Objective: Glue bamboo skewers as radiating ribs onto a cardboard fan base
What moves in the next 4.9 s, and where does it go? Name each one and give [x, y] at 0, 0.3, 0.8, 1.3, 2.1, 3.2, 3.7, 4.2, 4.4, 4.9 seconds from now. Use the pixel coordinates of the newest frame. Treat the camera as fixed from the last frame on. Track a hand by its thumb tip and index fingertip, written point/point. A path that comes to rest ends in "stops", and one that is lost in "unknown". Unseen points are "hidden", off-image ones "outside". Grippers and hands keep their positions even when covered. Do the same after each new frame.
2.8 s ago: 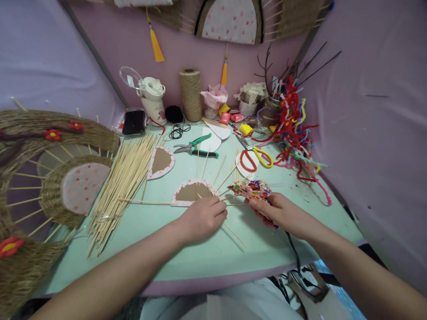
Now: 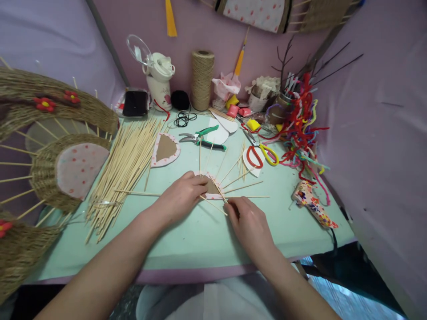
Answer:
floral-patterned hot glue gun: [311, 201] [311, 201] [311, 201] [311, 201] [311, 201] [308, 197] [306, 196] [323, 194] [300, 189] [226, 173]
short bamboo skewer: [212, 204] [212, 204] [212, 204] [212, 203] [214, 200] [196, 161] [203, 153] [193, 154] [198, 155] [199, 158]
short bamboo skewer: [220, 191] [218, 190] [217, 190] [218, 193] [212, 194] [280, 171] stops
left hand: [206, 192]/[207, 198] [207, 192]/[206, 199] [207, 193]/[207, 199] [207, 193]/[207, 198] [206, 192]/[208, 195] [205, 148]/[205, 153] [217, 139]/[209, 144] [203, 138]/[198, 141] [207, 145]/[203, 143] [207, 151]/[204, 150]
right hand: [229, 204]/[228, 207] [230, 204]/[226, 209] [228, 206]/[226, 210] [225, 206]/[226, 209] [223, 209]/[223, 215] [287, 177]/[290, 179] [301, 203]/[314, 194] [322, 204]/[317, 202] unknown

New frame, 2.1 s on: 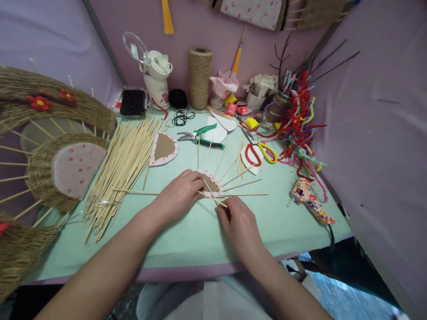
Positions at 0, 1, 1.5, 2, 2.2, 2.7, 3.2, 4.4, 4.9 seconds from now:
floral-patterned hot glue gun: [309, 197] [305, 194] [304, 193] [319, 190] [296, 185] [226, 170] [219, 171] [223, 167] [240, 158]
short bamboo skewer: [213, 198] [194, 159] [201, 152] [191, 152] [197, 153] [198, 157] stops
short bamboo skewer: [211, 193] [278, 169] stops
left hand: [205, 190]/[206, 193] [203, 146]/[204, 152] [215, 137]/[207, 143] [201, 136]/[196, 139] [205, 143]/[202, 142] [205, 150]/[202, 148] stops
right hand: [222, 207]/[222, 212] [285, 175]/[288, 176] [299, 200]/[312, 191] [319, 200]/[314, 199] unknown

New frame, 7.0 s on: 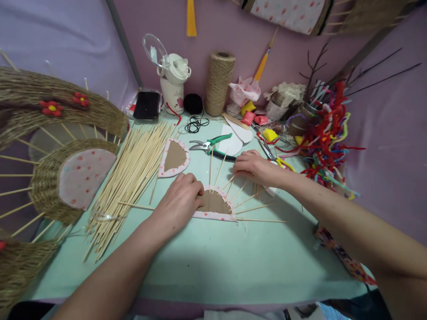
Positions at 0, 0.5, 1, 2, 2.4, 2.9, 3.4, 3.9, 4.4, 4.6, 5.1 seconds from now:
short bamboo skewer: [229, 182] [230, 185] [230, 185] [229, 187] [229, 187] [231, 184] [240, 190] [240, 190] [236, 195] [236, 196] hidden
left hand: [200, 197]/[202, 199] [200, 197]/[201, 199] [200, 197]/[202, 199] [200, 197]/[201, 199] [200, 198]/[201, 199] [199, 197]/[201, 200] [204, 190]/[203, 194] [220, 183]/[221, 181] [216, 178]/[218, 177] [218, 181]/[216, 176] [209, 210]/[211, 176]
right hand: [235, 172]/[236, 177] [232, 174]/[234, 178] [230, 171]/[231, 174] [229, 172]/[230, 179] [228, 171]/[233, 178] [228, 170]/[226, 174] [271, 160]/[260, 155] [252, 179]/[245, 177] [233, 183]/[230, 184] [235, 182]/[232, 185] [238, 185]/[236, 187]

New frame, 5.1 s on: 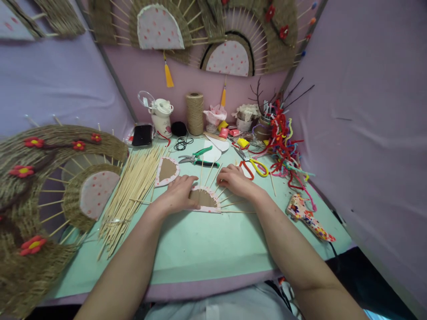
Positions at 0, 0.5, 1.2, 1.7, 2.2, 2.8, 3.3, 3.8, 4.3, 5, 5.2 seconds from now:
left hand: [198, 206]/[197, 180] [200, 203]/[198, 181] [197, 204]/[192, 190] stops
right hand: [220, 183]/[219, 186] [214, 179]/[212, 180] [210, 177]/[211, 182] [208, 178]/[207, 182] [207, 181]/[207, 183] [207, 182]/[207, 183] [206, 183]/[207, 183] [207, 183]/[208, 183] [206, 182]/[205, 180] [200, 181]/[199, 182] [202, 181]/[200, 182]

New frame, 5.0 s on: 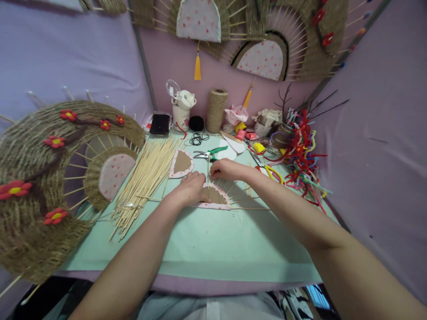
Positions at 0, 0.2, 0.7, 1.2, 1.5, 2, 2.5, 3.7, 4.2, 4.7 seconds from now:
right hand: [214, 178]/[213, 180] [215, 178]/[213, 180] [217, 179]/[214, 182] [216, 179]/[214, 182] [216, 179]/[214, 182] [215, 179]/[214, 183] [215, 180]/[214, 183] [220, 181]/[219, 185] [220, 181]/[220, 185] [255, 168]/[251, 168]

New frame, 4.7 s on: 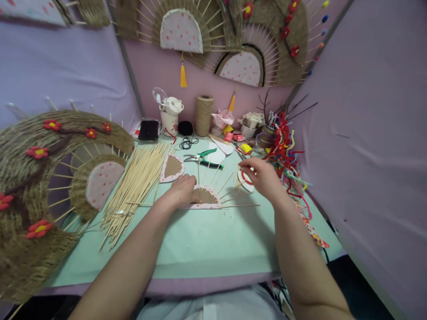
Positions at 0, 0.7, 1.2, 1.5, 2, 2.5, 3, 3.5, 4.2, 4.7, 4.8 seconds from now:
semicircular cardboard fan base with ribs: [202, 197] [203, 196] [202, 196] [202, 195] [202, 195] [202, 195] [200, 192] [198, 183] [199, 176] [206, 186] [206, 187]
left hand: [200, 200]/[195, 189] [200, 201]/[195, 186] [200, 200]/[193, 187] [200, 200]/[192, 188] [200, 200]/[192, 189] [200, 200]/[192, 188] [198, 188]/[192, 181] [200, 180]/[193, 178] [197, 171]/[194, 168] [204, 179]/[201, 176] [204, 181]/[201, 178]
right hand: [241, 167]/[238, 167] [216, 181]/[212, 179] [215, 180]/[213, 179] [217, 180]/[213, 179] [219, 180]/[215, 181] [239, 169]/[234, 165] [258, 162]/[254, 158] [263, 160]/[262, 157] [256, 161]/[254, 158] [226, 177]/[224, 175] [225, 179]/[225, 178]

